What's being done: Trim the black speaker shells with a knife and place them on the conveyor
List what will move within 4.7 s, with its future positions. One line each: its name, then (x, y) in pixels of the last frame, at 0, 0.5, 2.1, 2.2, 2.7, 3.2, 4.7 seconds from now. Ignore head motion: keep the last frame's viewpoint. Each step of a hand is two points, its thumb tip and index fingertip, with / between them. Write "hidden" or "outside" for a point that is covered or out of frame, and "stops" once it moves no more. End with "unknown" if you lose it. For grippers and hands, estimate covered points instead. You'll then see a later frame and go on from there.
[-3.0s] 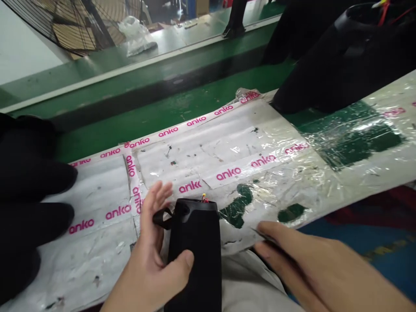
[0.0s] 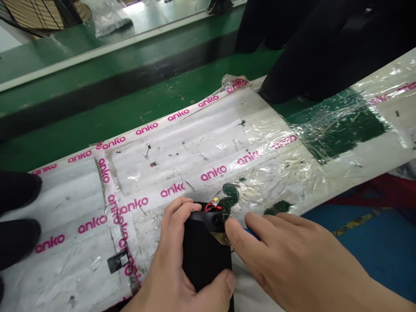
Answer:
black speaker shell: (207, 258) (207, 257) (176, 279) (167, 283) (188, 276) (193, 265) (183, 279)
blue utility knife: (247, 235) (247, 235) (278, 246) (255, 247) (234, 250) (225, 247) (277, 235)
left hand: (210, 264)/(201, 208) (210, 263)/(200, 207) (161, 250)/(153, 203) (142, 248)/(147, 206) (215, 284)/(193, 220) (194, 264)/(207, 217) (189, 254)/(186, 214)
right hand: (259, 245)/(229, 228) (260, 245)/(228, 229) (276, 234)/(263, 229) (248, 242)/(236, 237) (237, 243)/(224, 237) (227, 235)/(220, 233) (276, 239)/(253, 225)

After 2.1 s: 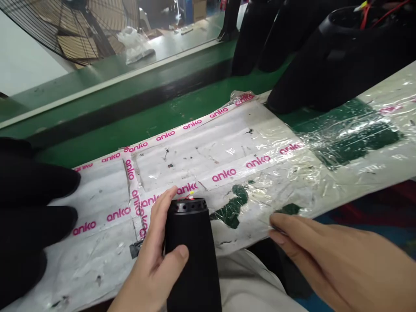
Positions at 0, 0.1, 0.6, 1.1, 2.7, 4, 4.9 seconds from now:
black speaker shell: (193, 257) (186, 257) (205, 251) (208, 245) (200, 256) (204, 246) (193, 261)
blue utility knife: (286, 238) (264, 237) (244, 235) (236, 233) (285, 228) (247, 223) hidden
left hand: (180, 234)/(173, 194) (164, 229)/(170, 194) (227, 259)/(208, 209) (208, 249)/(220, 205) (204, 240)/(202, 203) (210, 247)/(220, 202) (194, 236)/(194, 201)
right hand: (284, 227)/(272, 224) (257, 231)/(246, 230) (246, 228)/(236, 226) (238, 222)/(231, 223) (284, 231)/(263, 219) (265, 236)/(235, 223) unknown

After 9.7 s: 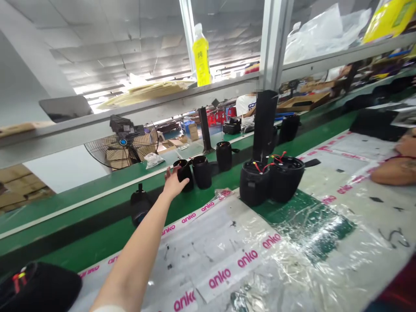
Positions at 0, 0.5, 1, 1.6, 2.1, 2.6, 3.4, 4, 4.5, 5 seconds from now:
black speaker shell: (184, 175) (174, 228) outside outside outside outside outside outside outside outside
left hand: (184, 174)/(179, 169) (174, 210)/(170, 204) outside outside outside outside outside outside outside outside/(213, 310)

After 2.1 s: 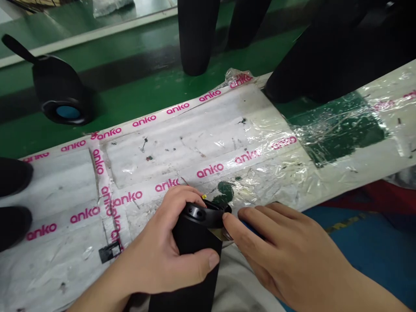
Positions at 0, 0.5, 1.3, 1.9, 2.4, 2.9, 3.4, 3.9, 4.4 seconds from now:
black speaker shell: (190, 258) (191, 257) (197, 254) (199, 277) (194, 274) (202, 283) (219, 268) (223, 262) (226, 267)
blue utility knife: (247, 229) (247, 229) (245, 232) (269, 247) (298, 266) (247, 266) (265, 252) (250, 236) hidden
left hand: (208, 247)/(207, 208) (207, 247)/(206, 210) (211, 247)/(208, 218) (218, 243)/(212, 224) (202, 254)/(196, 209) (217, 248)/(204, 205) (243, 273)/(225, 214) (235, 266)/(225, 216) (238, 262)/(220, 217)
right hand: (248, 230)/(222, 220) (248, 227)/(222, 221) (248, 237)/(225, 221) (275, 257)/(249, 250) (290, 269)/(265, 241) (237, 249)/(220, 231) (264, 249)/(243, 229) (285, 244)/(251, 224) (264, 226)/(242, 218)

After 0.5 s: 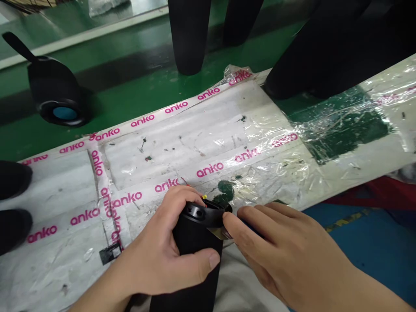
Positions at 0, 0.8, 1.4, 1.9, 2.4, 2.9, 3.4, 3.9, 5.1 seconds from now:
black speaker shell: (191, 258) (197, 256) (199, 279) (194, 276) (202, 285) (220, 270) (223, 263) (226, 268) (212, 277)
blue utility knife: (247, 229) (246, 232) (270, 247) (300, 267) (248, 266) (266, 253) (251, 236) hidden (271, 269)
left hand: (207, 247)/(205, 210) (211, 248)/(208, 218) (218, 244)/(211, 224) (202, 255)/(196, 209) (217, 249)/(203, 206) (243, 274)/(224, 214) (236, 267)/(225, 216) (239, 263)/(220, 218) (222, 269)/(180, 183)
right hand: (248, 227)/(222, 221) (248, 237)/(225, 221) (276, 257)/(250, 251) (291, 270)/(266, 241) (237, 249)/(220, 231) (264, 249)/(243, 229) (286, 244)/(251, 224) (265, 225)/(242, 217) (240, 265)/(238, 229)

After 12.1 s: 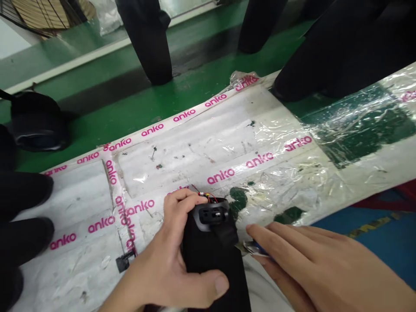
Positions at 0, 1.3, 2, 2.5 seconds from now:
black speaker shell: (214, 258) (202, 261) (211, 266) (197, 274)
blue utility knife: hidden (237, 246) (251, 231) (294, 247)
left hand: (219, 280)/(210, 202) (193, 271)/(214, 206) (217, 272)/(221, 209) (203, 264)/(198, 201)

